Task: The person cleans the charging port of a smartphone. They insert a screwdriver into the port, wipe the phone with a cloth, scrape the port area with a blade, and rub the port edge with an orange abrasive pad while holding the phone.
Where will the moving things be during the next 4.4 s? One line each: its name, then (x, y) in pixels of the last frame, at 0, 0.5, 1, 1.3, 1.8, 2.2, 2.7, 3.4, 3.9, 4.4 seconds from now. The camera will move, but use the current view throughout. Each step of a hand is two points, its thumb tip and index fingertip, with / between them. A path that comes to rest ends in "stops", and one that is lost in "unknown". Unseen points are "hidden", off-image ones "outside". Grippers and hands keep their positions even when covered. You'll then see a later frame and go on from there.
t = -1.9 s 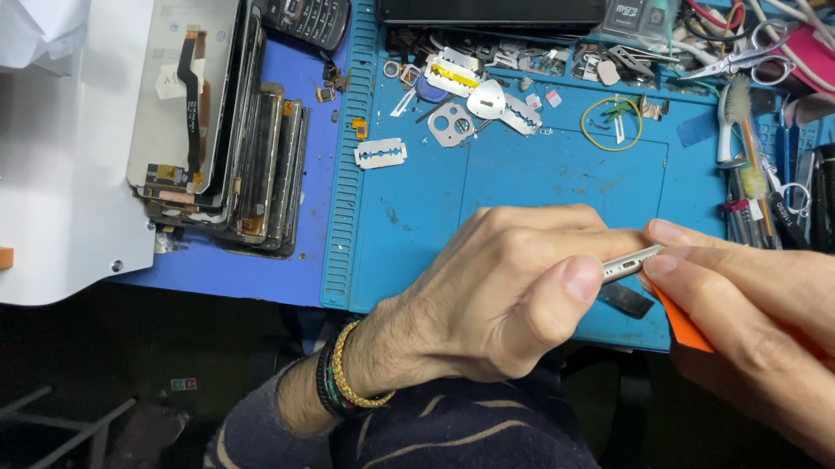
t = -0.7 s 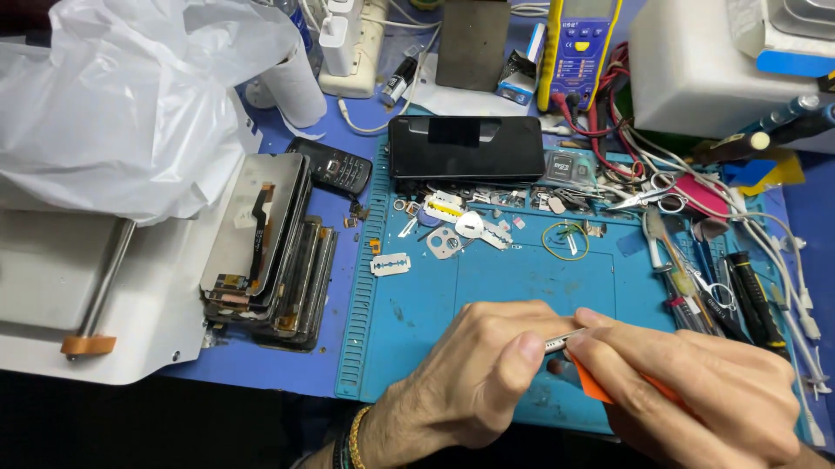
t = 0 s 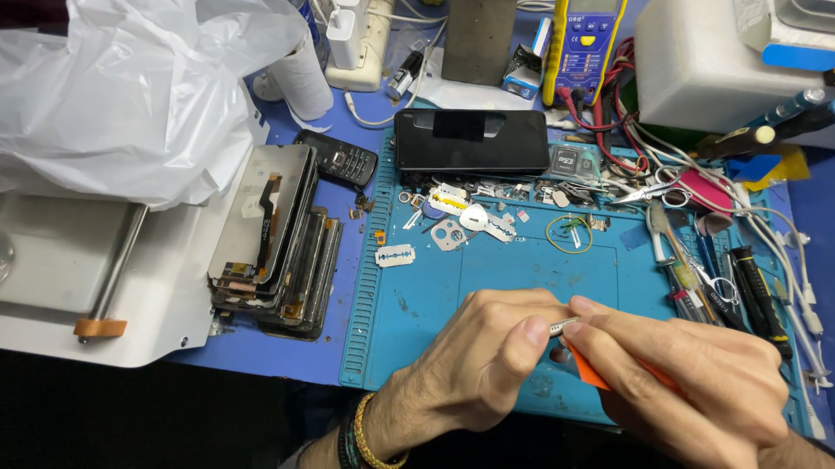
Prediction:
silver smartphone with black screen: (561, 328) (539, 306) (537, 317) (544, 307) (545, 317) (541, 320) (541, 308) (552, 315) stops
thin orange card: (592, 370) (574, 350) (573, 357) (568, 355) (564, 367) (559, 368) (590, 338) (606, 343) (621, 332) (623, 328)
left hand: (545, 320)/(566, 348) (526, 304)/(548, 309) (529, 318)/(544, 319) (529, 306)/(530, 334) (535, 320)/(542, 340) (528, 321)/(546, 334) (522, 308)/(557, 297) (530, 316)/(565, 311) (527, 309)/(568, 307) (524, 309)/(566, 308)
right hand: (592, 353)/(585, 319) (584, 351)/(556, 309) (585, 366)/(549, 313) (584, 358)/(546, 313) (571, 348)/(557, 316) (565, 347)/(553, 315) (590, 345)/(566, 302) (627, 338)/(585, 298) (620, 323)/(590, 293) (615, 325)/(592, 294)

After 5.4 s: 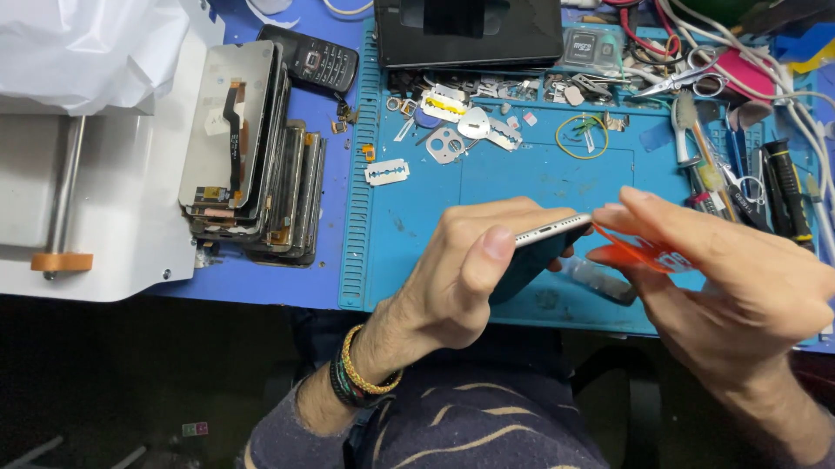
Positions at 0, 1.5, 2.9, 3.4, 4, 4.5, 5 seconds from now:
silver smartphone with black screen: (538, 248) (550, 268) (565, 269) (529, 250) (538, 244) (534, 277) (526, 276)
thin orange card: (646, 253) hidden (654, 289) (625, 238) (612, 264) (602, 283) (588, 286)
left hand: (514, 228)/(572, 220) (535, 241)/(584, 254) (543, 260)/(584, 262) (512, 221)/(563, 234) (515, 224)/(566, 218) (515, 250)/(569, 238) (489, 235)/(558, 240)
right hand: (602, 240)/(631, 188) (609, 235)/(618, 233) (601, 272)/(614, 254) (594, 229)/(609, 212) (583, 218)/(593, 226) (573, 250)/(579, 248) (563, 262)/(571, 265)

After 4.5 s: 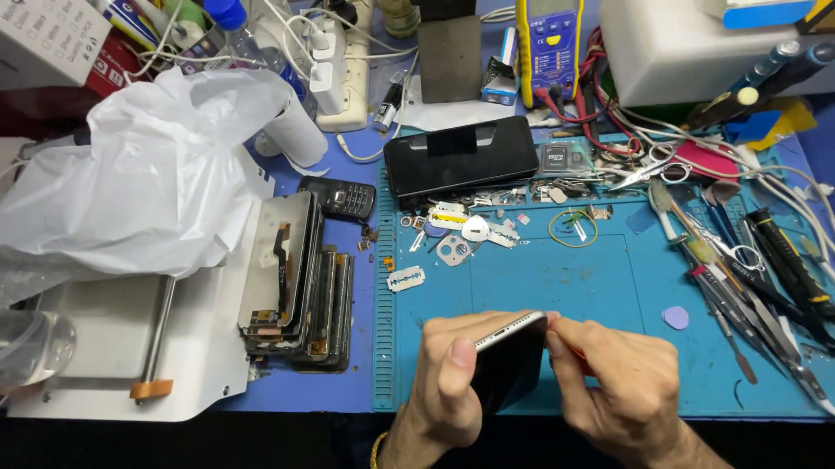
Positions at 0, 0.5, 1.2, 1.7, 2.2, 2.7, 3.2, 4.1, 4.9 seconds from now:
silver smartphone with black screen: (506, 357) (504, 357) (482, 341) (458, 329) (464, 333) (502, 341) (509, 341) (528, 333) (531, 344)
thin orange card: (578, 356) (570, 360) (549, 352) (536, 347) (559, 337) (586, 324) (593, 328) (597, 324) (573, 343)
left hand: (478, 337)/(539, 320) (460, 327)/(534, 321) (420, 302)/(511, 298) (382, 295)/(479, 285) (392, 303)/(491, 296) (468, 316)/(530, 311) (474, 342)/(535, 318) (497, 338)/(544, 318) (506, 333)/(563, 318)
right hand: (549, 329)/(551, 327) (546, 340)/(550, 342) (542, 358)/(547, 355) (531, 356)/(542, 351) (526, 347)/(537, 349) (548, 300)/(565, 305) (556, 310)/(571, 310) (585, 324)/(574, 306) (596, 330)/(578, 302)

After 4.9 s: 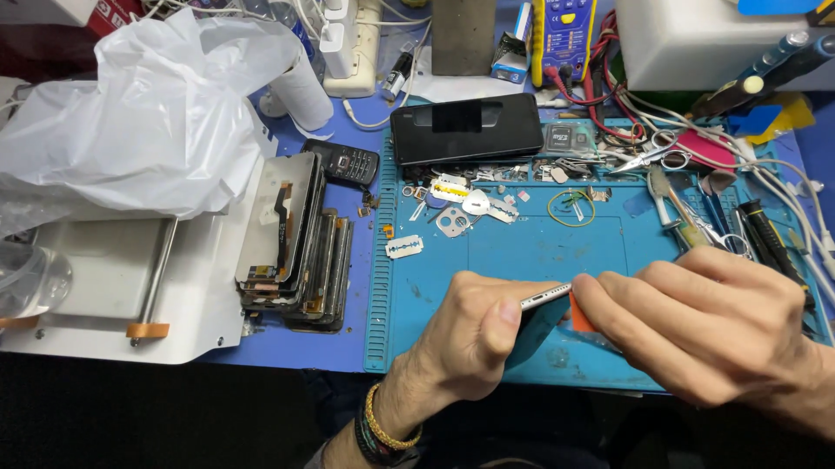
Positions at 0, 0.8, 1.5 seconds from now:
silver smartphone with black screen: (540, 313) (537, 303) (558, 306)
thin orange card: (581, 315) (548, 339) (579, 337)
left hand: (520, 297)/(571, 292) (522, 294)/(573, 296) (552, 316)/(551, 294)
right hand: (604, 303)/(590, 274) (587, 344)/(549, 301) (602, 316)/(575, 289)

